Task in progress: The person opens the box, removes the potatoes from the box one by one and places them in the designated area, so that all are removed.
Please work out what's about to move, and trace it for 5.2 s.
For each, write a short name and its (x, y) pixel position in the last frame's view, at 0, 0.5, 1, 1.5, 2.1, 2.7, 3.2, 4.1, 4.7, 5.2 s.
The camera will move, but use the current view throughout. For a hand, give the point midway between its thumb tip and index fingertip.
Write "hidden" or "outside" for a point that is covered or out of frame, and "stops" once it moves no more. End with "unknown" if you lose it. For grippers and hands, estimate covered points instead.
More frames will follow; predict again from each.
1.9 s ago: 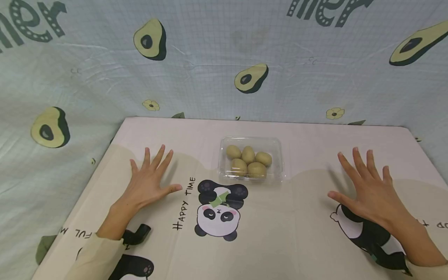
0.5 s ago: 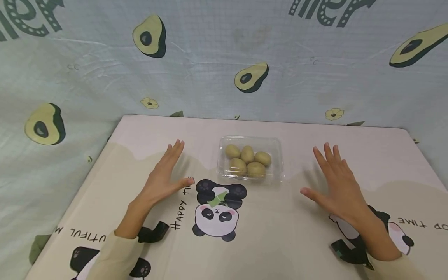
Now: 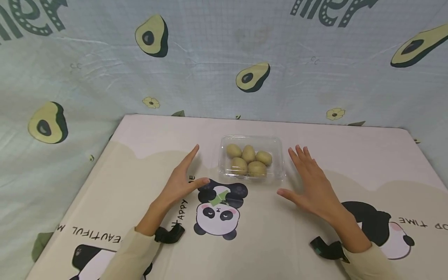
left hand: (203, 163) (212, 165) (220, 166) (223, 163) stops
right hand: (282, 171) (273, 167) (268, 164) (267, 165) (264, 163) (266, 160) (268, 158) (269, 159) (274, 158) (277, 157)

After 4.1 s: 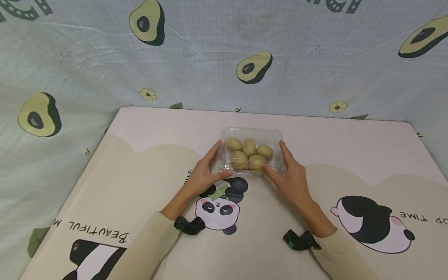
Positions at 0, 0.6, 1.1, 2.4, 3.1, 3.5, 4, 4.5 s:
clear plastic clamshell box: (251, 150) (251, 150) (252, 149) (252, 142) stops
right hand: (270, 154) (275, 152) (279, 151) (283, 133) (281, 123) (278, 125) (276, 128) (276, 131)

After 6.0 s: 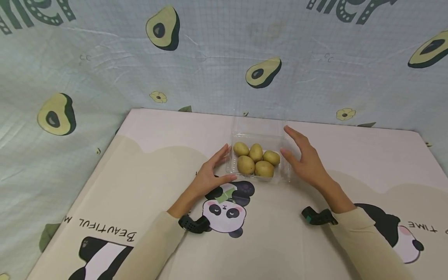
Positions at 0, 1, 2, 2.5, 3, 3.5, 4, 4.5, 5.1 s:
larger round yellow potato: (246, 165) (246, 165) (246, 165) (244, 166) (244, 166) (241, 165) (242, 164) (246, 157) (254, 146)
right hand: (280, 139) (260, 151) (243, 167) (239, 169) (238, 167) (234, 165) (234, 166) (240, 157) (247, 148)

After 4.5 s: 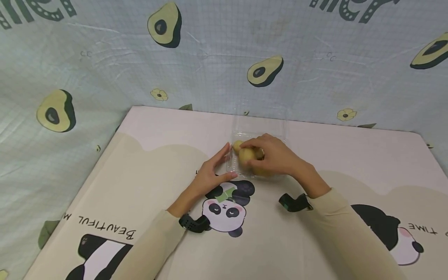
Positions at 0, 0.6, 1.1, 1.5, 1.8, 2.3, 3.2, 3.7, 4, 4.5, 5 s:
larger round yellow potato: (247, 156) (256, 145) (272, 136) (286, 134) (296, 133) (307, 137) (308, 146) (306, 149) (307, 148) stops
right hand: (241, 156) (248, 147) (266, 137) (280, 134) (290, 133) (301, 136) (304, 143) stops

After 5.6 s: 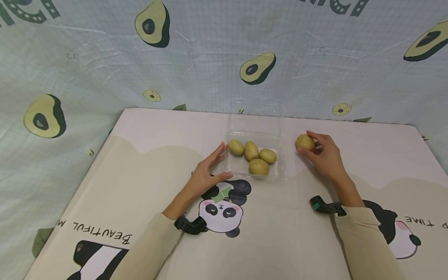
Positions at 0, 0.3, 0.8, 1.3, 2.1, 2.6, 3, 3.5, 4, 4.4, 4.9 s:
right hand: (300, 141) (301, 139) (305, 136) (296, 128) (253, 136) (238, 142) (233, 145) (231, 147) (230, 151) stops

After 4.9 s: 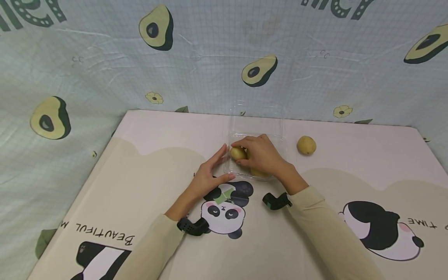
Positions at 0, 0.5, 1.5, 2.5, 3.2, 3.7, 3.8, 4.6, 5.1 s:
small oval yellow potato: (238, 154) (241, 146) (258, 137) (291, 136) (313, 135) (328, 137) (331, 138) (331, 144) (325, 147)
right hand: (232, 154) (234, 148) (251, 140) (284, 137) (307, 137) (322, 138) (324, 139) (324, 145) (318, 148)

